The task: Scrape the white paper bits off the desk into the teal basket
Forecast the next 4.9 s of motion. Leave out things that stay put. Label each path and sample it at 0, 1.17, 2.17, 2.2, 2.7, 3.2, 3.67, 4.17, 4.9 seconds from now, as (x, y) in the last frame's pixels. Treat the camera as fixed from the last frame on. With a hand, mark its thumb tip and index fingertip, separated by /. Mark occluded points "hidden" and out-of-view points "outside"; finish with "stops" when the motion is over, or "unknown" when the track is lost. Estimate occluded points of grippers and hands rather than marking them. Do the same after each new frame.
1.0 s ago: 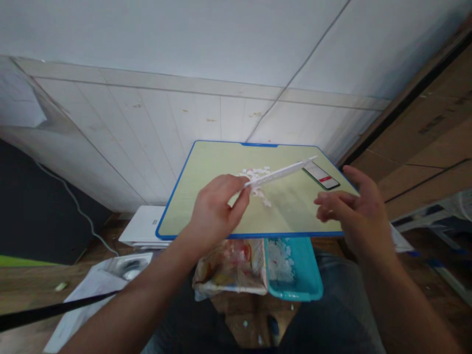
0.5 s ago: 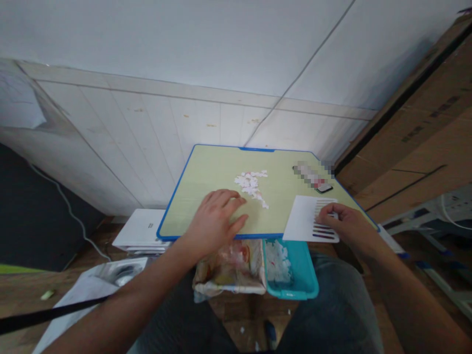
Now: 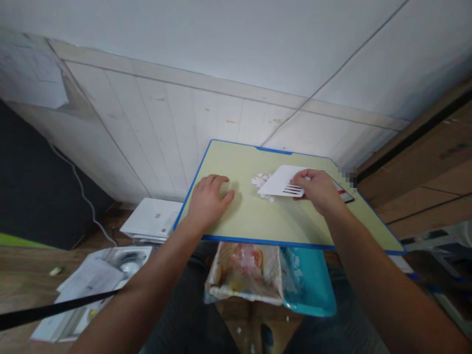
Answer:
white slotted plastic scraper: (284, 182) (290, 174) (300, 189) (304, 190) (366, 165) (334, 181) (328, 194) (337, 205) (351, 210)
pile of white paper bits: (262, 184) (271, 187) (276, 185) (276, 185) stops
small white paper scrap: hidden hidden hidden hidden hidden hidden (279, 204) (285, 224) (303, 242)
left hand: (229, 191)/(228, 184) (228, 190)/(226, 185) (287, 173)/(277, 176) (292, 172)/(280, 175) (323, 165)/(300, 163) (305, 198)/(289, 197) (265, 171)/(264, 170) (261, 171)/(262, 171) (261, 172)/(259, 171)
right hand: (286, 182)/(296, 181) (289, 163)/(287, 156) (313, 184)/(315, 146) (320, 184)/(322, 146) (349, 193)/(341, 191) (309, 190)/(308, 191) (298, 203)/(300, 221) (308, 219)/(314, 233) (322, 225)/(331, 242)

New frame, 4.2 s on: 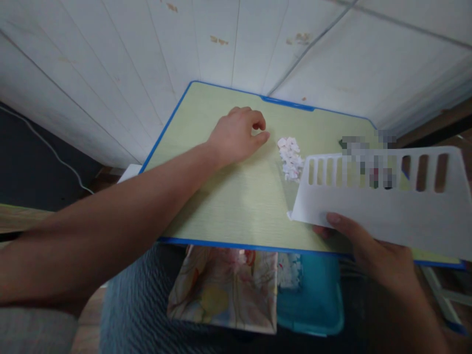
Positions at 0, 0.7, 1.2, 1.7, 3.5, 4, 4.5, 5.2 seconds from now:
white slotted plastic scraper: (383, 199) (411, 211) (405, 197) (399, 184) (363, 211) (392, 175) (379, 172) (372, 196)
small white paper scrap: (289, 214) (312, 243) hidden hidden hidden hidden hidden hidden
right hand: (326, 214)/(331, 232) (348, 227)/(356, 250) unknown

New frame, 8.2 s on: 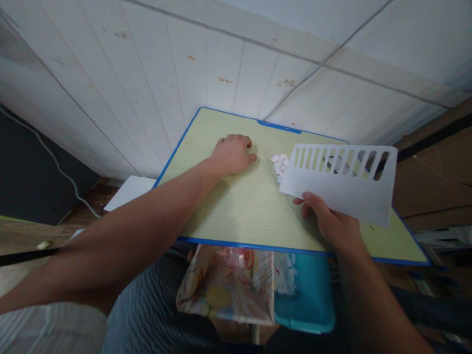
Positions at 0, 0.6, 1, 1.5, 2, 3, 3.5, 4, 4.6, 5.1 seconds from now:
white slotted plastic scraper: (341, 179) (350, 179) (337, 182) (348, 180) (344, 180) (343, 180) (355, 185) (345, 184) (363, 179) (344, 185)
right hand: (304, 192)/(299, 208) (311, 191)/(305, 205) (302, 193)/(301, 213) (311, 189)/(305, 206) (308, 191)/(302, 207) (307, 195)/(306, 210) (317, 192)/(318, 203) (310, 193)/(310, 215) (320, 195)/(315, 204) (311, 198)/(308, 216)

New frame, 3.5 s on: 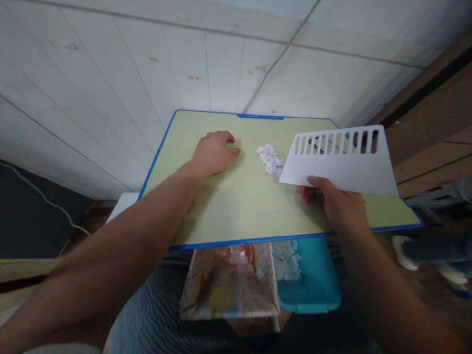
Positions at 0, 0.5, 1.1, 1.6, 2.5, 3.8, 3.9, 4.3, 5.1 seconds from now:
white slotted plastic scraper: (338, 162) (328, 163) (344, 154) (328, 164) (343, 163) (335, 151) (334, 148) (336, 148) (320, 139)
left hand: (235, 149)/(234, 143) (233, 149)/(232, 144) (233, 149)/(233, 145) (233, 150)/(234, 145) (233, 150)/(233, 147) (228, 145)/(229, 141) (225, 142)/(226, 139) (215, 152)/(215, 146) (229, 154)/(230, 150)
right hand: (303, 176)/(306, 186) (297, 178)/(301, 200) (307, 178)/(304, 188) (299, 182)/(299, 201) (307, 179)/(304, 197) (305, 168)/(309, 167) (306, 163)/(310, 159) (301, 163)/(304, 157) (290, 161)/(291, 165)

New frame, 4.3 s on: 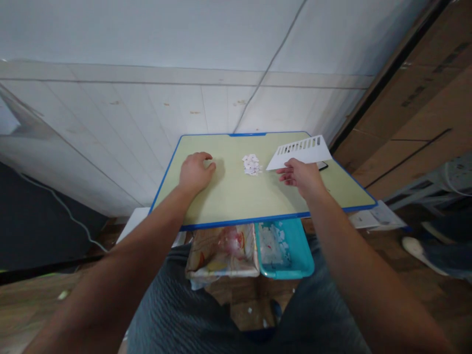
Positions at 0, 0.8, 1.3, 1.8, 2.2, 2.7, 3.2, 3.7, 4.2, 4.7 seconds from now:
white slotted plastic scraper: (299, 154) (284, 149) (292, 155) (304, 167) (307, 167) (310, 169) (320, 174) (314, 185) (311, 184) (323, 177)
small pale sliver: hidden hidden (257, 180) (263, 191) (265, 188) (265, 188) (274, 191) (265, 207) hidden hidden
left hand: (212, 165)/(212, 161) (222, 166)/(224, 163) (224, 161)/(224, 154) stops
right hand: (277, 168)/(279, 163) (266, 166)/(267, 169) (273, 171)/(271, 184) (284, 183)/(286, 195) (287, 183)/(289, 197) (289, 184)/(290, 199) (298, 189)/(297, 203) (291, 202)/(298, 221) (298, 202)/(304, 210) (298, 187)/(301, 196)

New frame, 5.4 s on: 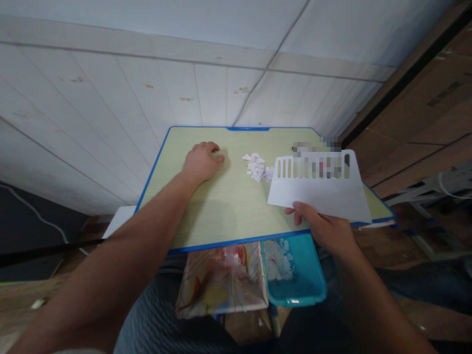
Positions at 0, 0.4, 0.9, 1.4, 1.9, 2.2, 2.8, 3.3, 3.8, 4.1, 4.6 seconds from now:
white slotted plastic scraper: (319, 185) (312, 191) (302, 201) (301, 204) (320, 150) (298, 148) (278, 136) (314, 150) (316, 156) (309, 150) (311, 150)
right hand: (294, 202)/(302, 225) (284, 210)/(293, 235) (276, 223)/(288, 246) (280, 225)/(289, 245) (300, 170)/(300, 176) (286, 159)/(288, 161) (263, 152)/(260, 152) (289, 166)/(290, 174) (295, 172)/(294, 179) (288, 166)/(288, 173) (289, 165)/(291, 172)

